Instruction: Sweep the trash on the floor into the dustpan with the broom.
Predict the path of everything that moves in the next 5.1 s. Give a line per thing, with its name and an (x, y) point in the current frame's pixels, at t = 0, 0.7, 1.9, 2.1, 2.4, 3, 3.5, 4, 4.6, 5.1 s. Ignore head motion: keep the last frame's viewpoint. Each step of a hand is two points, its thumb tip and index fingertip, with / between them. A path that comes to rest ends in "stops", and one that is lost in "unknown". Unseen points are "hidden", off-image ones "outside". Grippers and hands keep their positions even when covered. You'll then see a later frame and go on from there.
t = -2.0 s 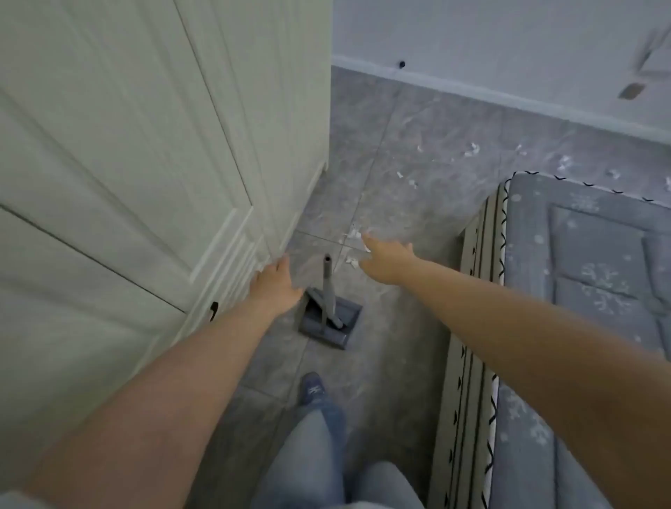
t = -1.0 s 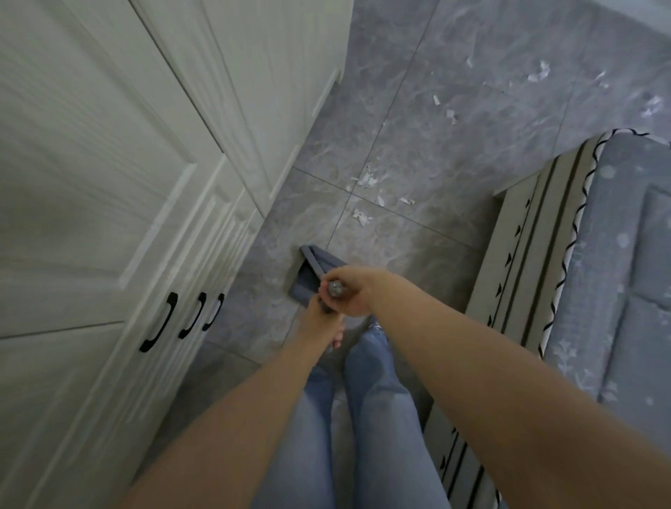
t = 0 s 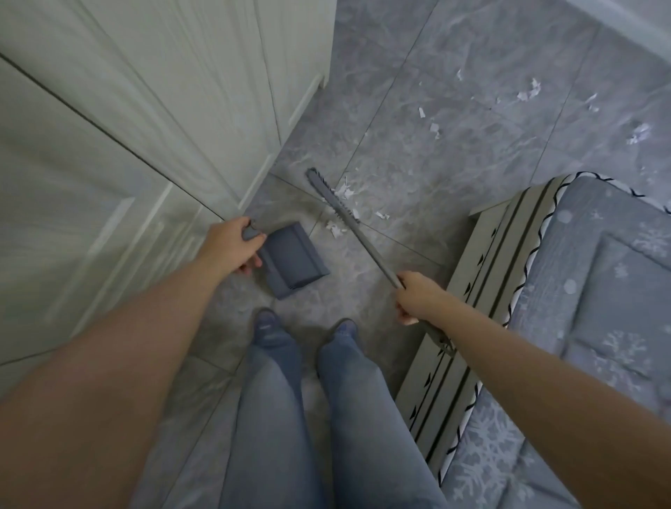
gray long-handled broom: (359, 235) (344, 238) (316, 224) (343, 192) (335, 182) (306, 226) (383, 207) (347, 232) (332, 249) (425, 292)
gray long-handled dustpan: (290, 259) (270, 210) (245, 199) (251, 186) (264, 182) (264, 182) (295, 171) (316, 171) (324, 191) (379, 206)
pile of white paper scraps: (342, 208) (342, 208) (252, 200) (253, 189) (265, 185) (268, 186) (297, 177) (319, 178) (325, 199) (376, 214)
left hand: (264, 235)/(259, 239) (244, 214)/(245, 218) (231, 200)/(225, 212) (238, 184)/(236, 195) (247, 178)/(242, 188) (244, 179)/(240, 190) (282, 170)/(273, 180) (291, 173)/(284, 178) (294, 184)/(280, 190) (359, 193)/(340, 192)
right hand: (398, 290)/(393, 287) (352, 267)/(363, 270) (327, 264)/(323, 266) (357, 229)/(356, 226) (347, 215)/(350, 210) (316, 251)/(311, 249) (388, 241)/(386, 235) (345, 264)/(343, 263) (327, 274)/(322, 273) (404, 305)/(409, 309)

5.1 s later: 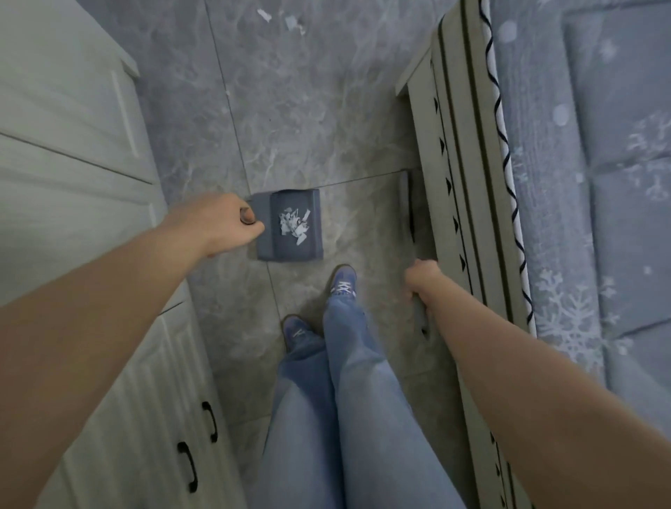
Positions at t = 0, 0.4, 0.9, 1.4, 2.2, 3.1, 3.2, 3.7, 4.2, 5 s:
gray long-handled broom: (412, 239) (386, 234) (358, 207) (347, 192) (220, 26) (180, 40) outside outside outside outside
gray long-handled dustpan: (287, 226) (307, 185) (310, 157) (272, 142) (97, 41) outside outside outside outside outside
pile of white paper scraps: (295, 225) (314, 183) (315, 155) (276, 140) (96, 35) outside outside outside outside outside
left hand: (254, 219)/(233, 236) (268, 180)/(257, 203) (274, 169)/(260, 191) (265, 160)/(245, 171) (55, 55)/(70, 79) outside/(29, 27) outside/(32, 4) outside outside outside
right hand: (401, 277)/(409, 272) (395, 279)/(394, 264) (369, 250)/(364, 244) (356, 226)/(356, 222) (244, 62)/(252, 65) (202, 69)/(209, 83) (212, 29)/(220, 42) outside outside outside

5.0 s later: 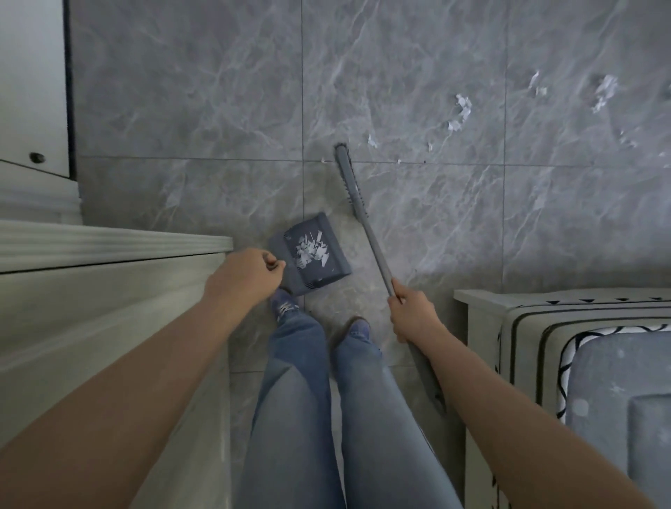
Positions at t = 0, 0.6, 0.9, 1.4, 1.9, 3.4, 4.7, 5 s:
gray long-handled broom: (374, 247) (302, 233) (318, 203) (404, 138) (426, 119) (321, 23) outside outside
gray long-handled dustpan: (310, 254) (248, 189) (246, 177) (308, 119) (359, 65) outside outside outside
pile of white paper scraps: (311, 250) (244, 182) (242, 172) (307, 113) (361, 60) outside outside outside
left hand: (284, 261)/(276, 284) (217, 180)/(211, 202) (222, 172)/(215, 193) (277, 108)/(266, 127) (316, 48)/(305, 64) outside outside outside
right hand: (394, 297)/(391, 277) (318, 269)/(315, 267) (326, 244)/(327, 238) (418, 187)/(417, 176) (441, 158)/(430, 157) (319, 59)/(317, 64) outside (306, 8)/(308, 6)

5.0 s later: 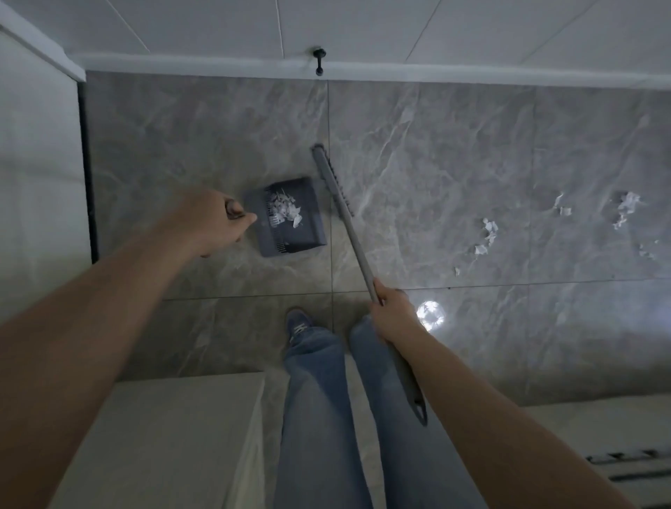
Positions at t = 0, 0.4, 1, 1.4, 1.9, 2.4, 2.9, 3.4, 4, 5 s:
gray long-handled broom: (359, 252) (448, 258) (586, 263) (568, 290) (524, 292) (506, 251) (497, 227) (476, 314) (473, 329) (564, 420)
gray long-handled dustpan: (286, 217) (404, 207) (541, 210) (569, 220) (562, 209) (555, 153) (558, 138) (540, 174) (547, 226) (652, 355)
pile of white paper scraps: (284, 209) (405, 201) (546, 202) (574, 214) (568, 202) (562, 151) (567, 133) (549, 175) (557, 229) (661, 353)
left hand: (253, 212)/(239, 234) (385, 195)/(365, 212) (530, 201)/(508, 208) (547, 199)/(528, 206) (545, 176)/(534, 186) (546, 141)/(539, 128) (550, 139)/(542, 128) (538, 153)/(525, 142) (538, 212)/(529, 196) (651, 337)/(642, 327)
right hand: (375, 302)/(372, 277) (453, 304)/(440, 297) (577, 296)/(570, 288) (560, 336)/(559, 317) (507, 318)/(498, 311) (482, 264)/(478, 263) (474, 243)/(472, 243) (447, 301)/(445, 308) (443, 312)/(440, 310) (539, 437)/(543, 424)

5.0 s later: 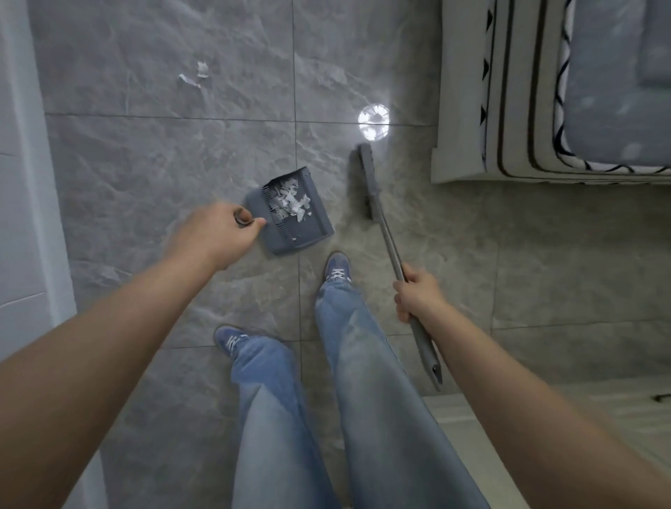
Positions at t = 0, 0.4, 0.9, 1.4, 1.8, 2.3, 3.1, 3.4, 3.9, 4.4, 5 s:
gray long-handled broom: (390, 246) (433, 172) (460, 165) (436, 172) (393, 175) (327, 139) (114, 23) (88, 84) (87, 97) (305, 96) (329, 100)
gray long-handled dustpan: (290, 212) (360, 157) (379, 134) (373, 130) (335, 125) (223, 127) outside outside outside outside outside
pile of white paper scraps: (288, 200) (358, 147) (378, 124) (371, 119) (329, 116) (218, 115) outside outside outside outside outside
left hand: (266, 216)/(250, 239) (338, 149)/(321, 175) (347, 141)/(335, 163) (346, 142)/(337, 158) (335, 151)/(324, 170) (185, 145)/(169, 161) outside outside outside outside/(47, 13) outside/(201, 5)
right hand: (399, 288)/(389, 276) (432, 224)/(423, 213) (460, 208)/(454, 194) (442, 213)/(438, 197) (401, 220)/(391, 213) (340, 187)/(341, 180) (141, 60)/(151, 67) (120, 110)/(120, 109) (110, 145)/(109, 129) (286, 137)/(292, 131) (302, 151)/(318, 132)

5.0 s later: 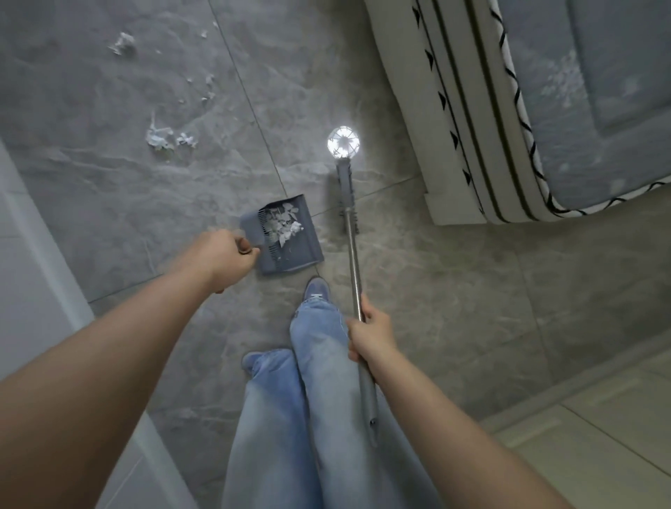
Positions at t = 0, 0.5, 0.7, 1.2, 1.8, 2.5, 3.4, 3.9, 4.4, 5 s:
gray long-handled broom: (354, 268) (365, 238) (392, 218) (359, 200) (298, 219) (212, 200) (47, 153) (32, 169) outside (37, 105)
gray long-handled dustpan: (283, 235) (293, 219) (289, 216) (244, 208) (204, 191) (83, 181) outside outside outside outside
pile of white paper scraps: (282, 224) (293, 209) (289, 206) (239, 197) (194, 179) (70, 169) outside outside outside outside
left hand: (257, 248)/(245, 266) (252, 245)/(246, 261) (254, 244)/(250, 257) (181, 241)/(178, 258) (142, 211)/(142, 233) (57, 198)/(56, 221) outside outside outside outside
right hand: (352, 325)/(354, 294) (374, 295)/(374, 265) (391, 267)/(389, 245) (369, 251)/(363, 233) (314, 268)/(306, 255) (229, 258)/(228, 240) (69, 185)/(77, 181) (46, 209)/(63, 207) (4, 185)/(26, 186) (63, 146)/(75, 140)

